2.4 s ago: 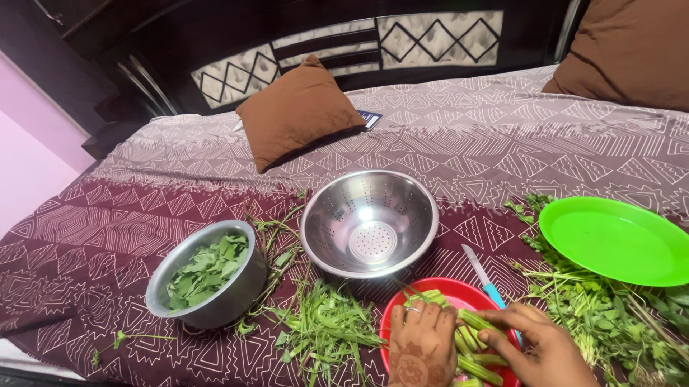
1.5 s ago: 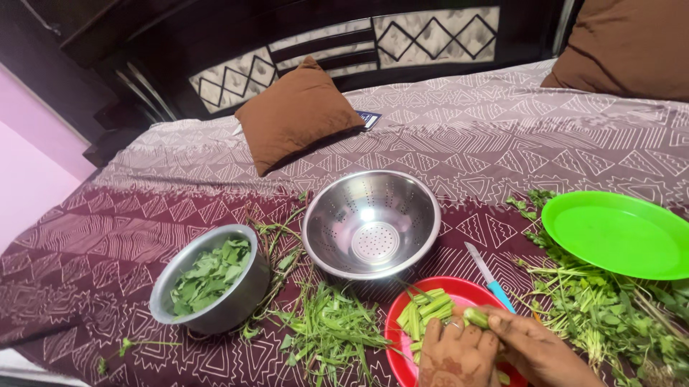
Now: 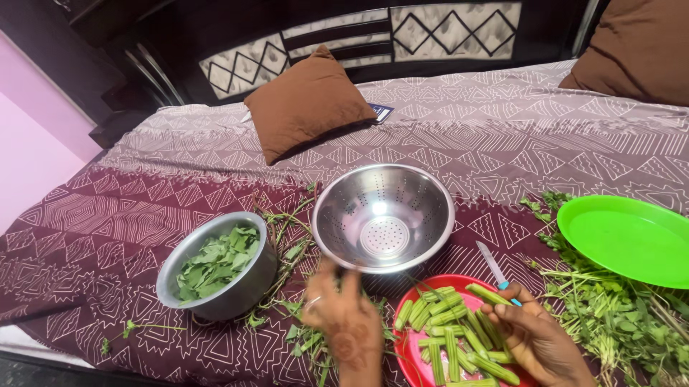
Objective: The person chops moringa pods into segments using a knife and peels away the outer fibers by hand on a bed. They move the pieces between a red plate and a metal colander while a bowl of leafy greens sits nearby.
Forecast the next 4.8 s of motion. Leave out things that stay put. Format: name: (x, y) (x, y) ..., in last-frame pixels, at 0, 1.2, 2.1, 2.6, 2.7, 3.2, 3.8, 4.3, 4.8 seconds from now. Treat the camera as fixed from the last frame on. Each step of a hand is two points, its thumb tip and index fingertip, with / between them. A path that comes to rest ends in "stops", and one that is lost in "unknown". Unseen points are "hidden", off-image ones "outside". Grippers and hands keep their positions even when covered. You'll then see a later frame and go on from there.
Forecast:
green moringa pod segment: (488, 295) (490, 323) (543, 285) (485, 296) (490, 296) (495, 296) (499, 309) (487, 312) (496, 301)
left hand: (356, 299)/(344, 250) (478, 315)/(477, 306) (402, 317)/(406, 314) (470, 323)/(477, 306) (474, 322)/(481, 304) (483, 321)/(484, 298) (485, 320)/(482, 301) (346, 295)/(349, 289) (477, 324)/(484, 309)
right hand: (505, 309)/(506, 296) (495, 334)/(480, 320) (559, 283)/(539, 272) (499, 294)/(485, 284) (503, 294)/(489, 284) (504, 292)/(484, 278) (499, 300)/(487, 283) (496, 303)/(478, 288) (508, 299)/(494, 278)

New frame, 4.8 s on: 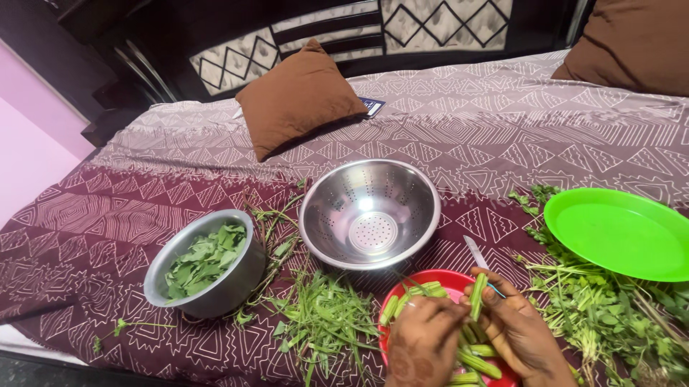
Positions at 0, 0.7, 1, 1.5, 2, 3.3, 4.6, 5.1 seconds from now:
green moringa pod segment: (477, 296) (477, 307) (475, 334) (470, 304) (480, 298) (457, 314) (510, 273) (455, 292)
left hand: (456, 319)/(463, 305) (469, 329)/(461, 323) (350, 290)/(346, 294) (411, 309)/(413, 294) (475, 330)/(473, 316) (359, 294)/(358, 287) (351, 311)/(354, 307) (416, 310)/(408, 295)
right hand: (490, 293)/(478, 273) (480, 300)/(461, 287) (477, 323)/(458, 312) (484, 298)/(467, 285) (490, 292)/(480, 279) (469, 306)/(452, 295) (526, 279)/(527, 269) (469, 301)/(485, 288)

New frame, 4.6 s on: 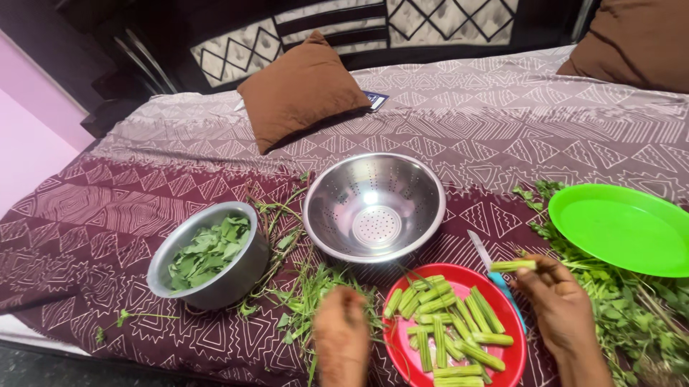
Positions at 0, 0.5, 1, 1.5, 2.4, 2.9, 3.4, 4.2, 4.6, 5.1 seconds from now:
green moringa pod segment: (512, 266) (459, 284) (455, 290) stops
green moringa pod segment: (487, 310) (487, 310) (478, 306) (470, 311) (473, 316) (515, 262) (479, 277) (472, 282) (467, 289) (462, 335)
left hand: (354, 303)/(356, 299) (419, 303)/(410, 288) (444, 316)/(442, 302) (458, 304)/(454, 293) (450, 306)/(449, 296) (426, 336)/(438, 341) (390, 297)/(389, 290) (468, 313)/(462, 287) (462, 315)/(453, 286) (331, 285)/(334, 276)
right hand: (527, 272)/(528, 262) (471, 294)/(487, 281) (483, 318)/(493, 304) (481, 315)/(465, 306) (477, 319)/(459, 312) (525, 265)/(504, 256) (489, 278)/(471, 254) (478, 283)/(463, 268) (472, 286)/(459, 272) (464, 332)/(441, 311)

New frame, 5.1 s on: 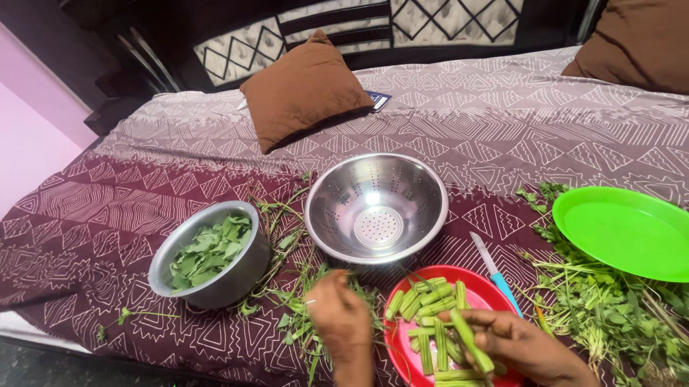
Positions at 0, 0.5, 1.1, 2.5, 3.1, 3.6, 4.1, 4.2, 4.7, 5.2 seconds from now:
green moringa pod segment: (470, 340) (485, 300) (491, 302) (497, 278) (474, 300) hidden hidden hidden hidden hidden
left hand: (339, 285)/(342, 276) (446, 314)/(451, 308) (489, 340)/(481, 331) (453, 335)/(440, 308) (434, 339)/(421, 306) (420, 310)/(433, 293) (410, 312)/(431, 274) (410, 306)/(423, 280) (417, 287)/(420, 278) (413, 280)/(412, 285)
right hand: (473, 337)/(449, 314) (495, 301)/(477, 287) (498, 303)/(482, 293) (499, 294)/(502, 257) (469, 312)/(475, 289) (472, 302)/(469, 292) (476, 306)/(473, 283) (469, 311)/(468, 287) (481, 301)/(483, 274) (456, 311)/(451, 290)

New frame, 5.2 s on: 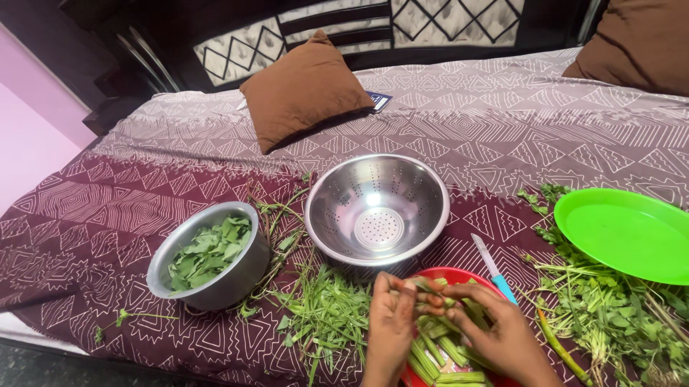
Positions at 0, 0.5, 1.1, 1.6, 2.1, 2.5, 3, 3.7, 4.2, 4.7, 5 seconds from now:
green moringa pod segment: hidden (467, 304) (464, 300) (463, 297) (522, 288) (496, 297) (489, 295) (457, 334) (464, 317) (477, 300) (480, 307)
left hand: (411, 283)/(410, 288) (447, 307)/(447, 276) (459, 307)/(454, 292) (466, 342)/(472, 324) (330, 291)/(330, 294) (341, 288)/(329, 274) (475, 324)/(484, 302) (412, 304)/(419, 285) (380, 299)/(381, 284) (473, 329)/(471, 312) (476, 331)/(468, 315)
right hand: (454, 314)/(449, 293) (469, 316)/(461, 297) (471, 304)/(458, 301) (476, 294)/(463, 285) (539, 290)/(514, 275) (512, 298)/(486, 278) (501, 295)/(481, 284) (469, 325)/(468, 340) (469, 320)/(452, 320) (483, 301)/(475, 313) (481, 307)/(479, 324)

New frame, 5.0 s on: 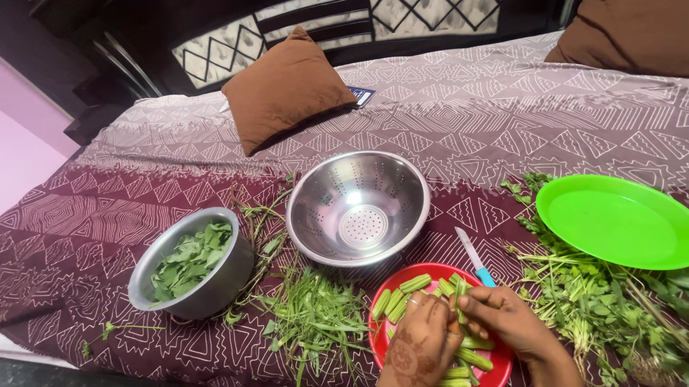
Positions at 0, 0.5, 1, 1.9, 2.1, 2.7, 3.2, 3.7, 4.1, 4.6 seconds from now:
green moringa pod segment: (461, 302) (466, 335) (464, 318) (464, 317) (463, 310) (469, 328) hidden hidden hidden hidden
left hand: (456, 327)/(449, 312) (393, 305)/(389, 300) (453, 341)/(462, 322) (321, 297)/(326, 293) (332, 291)/(322, 283) (393, 317)/(397, 302) (439, 348)/(445, 331) (442, 350)/(455, 347) (446, 341)/(456, 323) (450, 349)/(456, 340)
right hand: (463, 302)/(462, 319) (468, 339)/(469, 355) (469, 317)/(471, 336) (463, 327)/(463, 328) (464, 323)/(464, 315) (468, 318)/(465, 312) (471, 331)/(480, 312) (457, 366)/(474, 356) (471, 341)/(458, 323) (477, 313)/(462, 309)

